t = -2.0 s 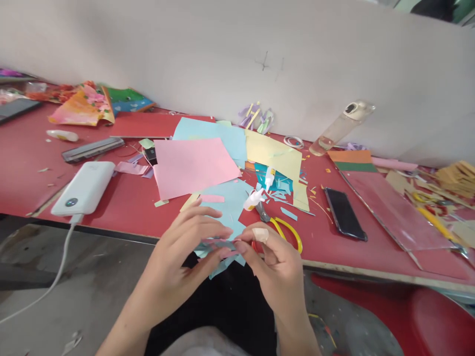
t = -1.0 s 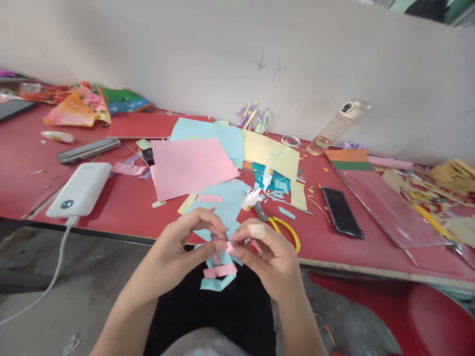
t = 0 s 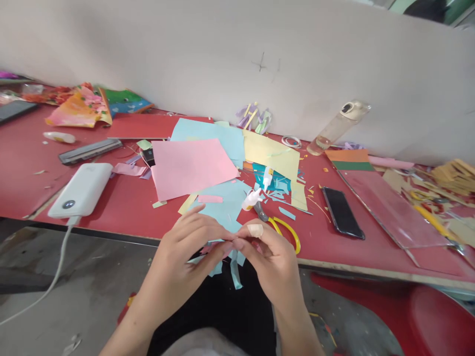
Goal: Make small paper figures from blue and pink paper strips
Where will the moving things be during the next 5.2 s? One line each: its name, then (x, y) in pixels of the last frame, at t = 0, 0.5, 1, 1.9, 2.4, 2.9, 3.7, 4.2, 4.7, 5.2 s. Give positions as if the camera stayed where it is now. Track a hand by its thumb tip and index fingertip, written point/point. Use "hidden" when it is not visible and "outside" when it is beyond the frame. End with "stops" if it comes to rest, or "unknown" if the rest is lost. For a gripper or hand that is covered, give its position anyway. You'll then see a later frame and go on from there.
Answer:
blue and pink paper figure: (225, 260) (223, 258) (218, 262) (213, 266) (209, 271) (209, 291) (212, 247) (219, 252) (221, 265) (219, 257)
left hand: (227, 242)/(233, 242) (218, 235)/(229, 239) (218, 235)/(224, 240) (216, 235)/(222, 242) (220, 236)/(220, 244) (228, 247)/(224, 243) (175, 220)/(178, 219) (220, 244)/(226, 245) (223, 245)/(219, 246) (225, 243)/(221, 243)
right hand: (233, 235)/(232, 245) (231, 235)/(228, 244) (229, 238)/(227, 246) (226, 238)/(227, 246) (219, 243)/(227, 249) (222, 253)/(223, 240) (228, 242)/(231, 245) (226, 242)/(230, 248) (227, 253)/(227, 254) (226, 247)/(224, 247)

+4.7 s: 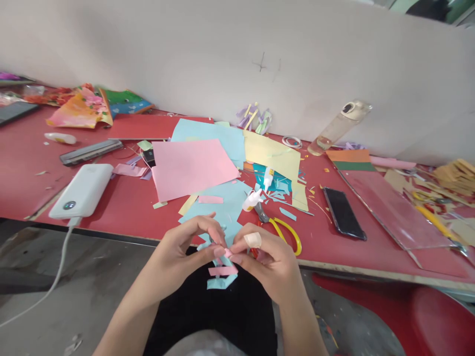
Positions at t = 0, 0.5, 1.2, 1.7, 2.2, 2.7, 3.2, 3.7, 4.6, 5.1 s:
blue and pink paper figure: (221, 267) (220, 259) (225, 274) (215, 275) (217, 249) (222, 250) (226, 251) (225, 259) (223, 251) (233, 266)
left hand: (224, 247)/(219, 248) (226, 245)/(221, 244) (224, 241)/(221, 241) (231, 254)/(228, 244) (218, 245)/(223, 244) (221, 240)/(218, 233) (221, 240)/(213, 238) (222, 246)/(211, 246) (222, 245)/(225, 241) (219, 240)/(221, 242)
right hand: (227, 255)/(227, 256) (227, 249)/(225, 249) (230, 245)/(228, 250) (231, 255)/(231, 248) (223, 248)/(227, 249) (232, 241)/(226, 241) (235, 244)/(230, 246) (234, 254)/(230, 256) (232, 245)/(230, 248) (236, 245)/(230, 250)

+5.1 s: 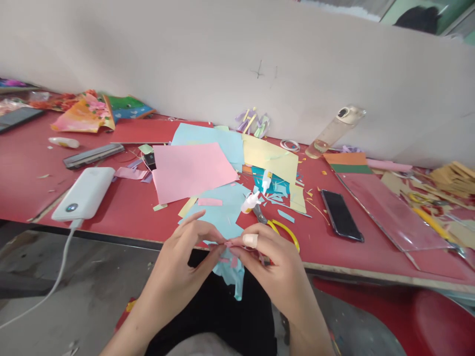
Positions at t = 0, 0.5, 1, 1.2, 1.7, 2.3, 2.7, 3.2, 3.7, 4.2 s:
blue and pink paper figure: (231, 265) (223, 289) (204, 275) (209, 260) (215, 255) (215, 274) (222, 264) (223, 256) (214, 272) (210, 291)
left hand: (218, 241)/(219, 242) (223, 251)/(214, 246) (221, 248)/(222, 242) (191, 216)/(197, 218) (221, 243)/(221, 241) (220, 251)/(211, 242) (222, 248)/(221, 240) (218, 239)/(220, 237) (218, 243)/(214, 238) (223, 255)/(213, 245)
right hand: (234, 245)/(228, 250) (226, 254)/(229, 259) (225, 253)/(226, 254) (225, 245)/(227, 251) (224, 240)/(224, 244) (220, 256)/(212, 249) (221, 251)/(221, 253) (223, 233)/(224, 239) (224, 248)/(220, 248) (222, 261)/(216, 251)

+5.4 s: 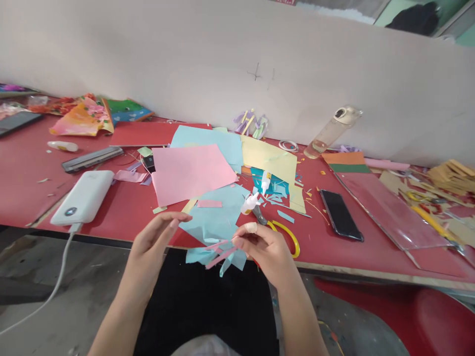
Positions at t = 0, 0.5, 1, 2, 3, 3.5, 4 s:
blue and pink paper figure: (217, 255) (217, 274) (207, 291) (206, 295) (204, 294) (206, 296) (206, 298)
left hand: (182, 221)/(188, 222) (221, 242)/(222, 245) (225, 256)/(223, 253) (227, 264)/(225, 259) (226, 260)/(221, 260) (225, 264)/(223, 262) (226, 269)/(221, 263)
right hand: (232, 236)/(234, 241) (227, 241)/(227, 242) (230, 268)/(229, 270) (238, 274)/(234, 274) (235, 269)/(233, 271) (236, 272)/(235, 271) (238, 275)/(236, 275)

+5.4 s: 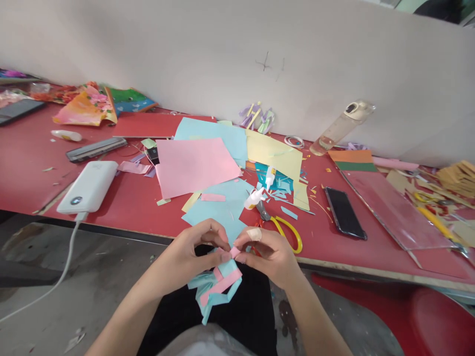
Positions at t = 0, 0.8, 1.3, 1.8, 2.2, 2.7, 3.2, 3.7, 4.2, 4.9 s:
blue and pink paper figure: (217, 282) (210, 290) (208, 290) (209, 283) (211, 274) (214, 269) (211, 275) (209, 276) (208, 277) (207, 282)
left hand: (234, 252)/(224, 248) (225, 263)/(221, 257) (222, 264)/(219, 259) (222, 258)/(217, 255) (223, 252)/(217, 249) (222, 247)/(218, 249) (224, 252)/(219, 250) (226, 253)/(219, 248) (226, 255)/(219, 251) (225, 258)/(218, 255)
right hand: (234, 257)/(234, 251) (239, 268)/(236, 268) (241, 267)/(238, 265) (232, 260)/(231, 259) (230, 253)/(227, 253) (228, 247)/(230, 249) (226, 253)/(229, 247) (228, 257)/(224, 253) (232, 257)/(226, 260) (232, 269)/(226, 264)

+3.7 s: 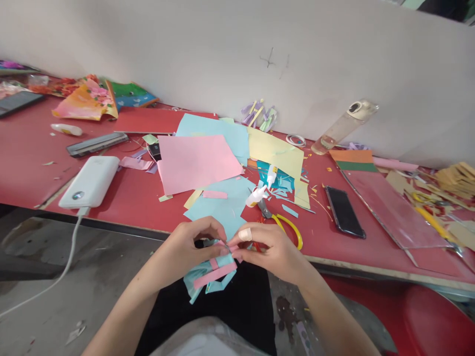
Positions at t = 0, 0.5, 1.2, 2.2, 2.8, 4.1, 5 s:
blue and pink paper figure: (213, 271) (211, 272) (211, 277) (206, 302) (210, 296) (216, 292) (223, 281)
left hand: (229, 249)/(223, 244) (230, 251)/(223, 247) (229, 254)/(222, 251) (226, 278)/(219, 267) (226, 271)/(223, 264) (222, 267)/(221, 267) (223, 264)/(225, 271)
right hand: (232, 253)/(227, 249) (236, 253)/(229, 256) (235, 264)/(230, 260) (234, 285)/(227, 281) (237, 273)/(228, 264) (243, 261)/(247, 280) (243, 252)/(249, 261)

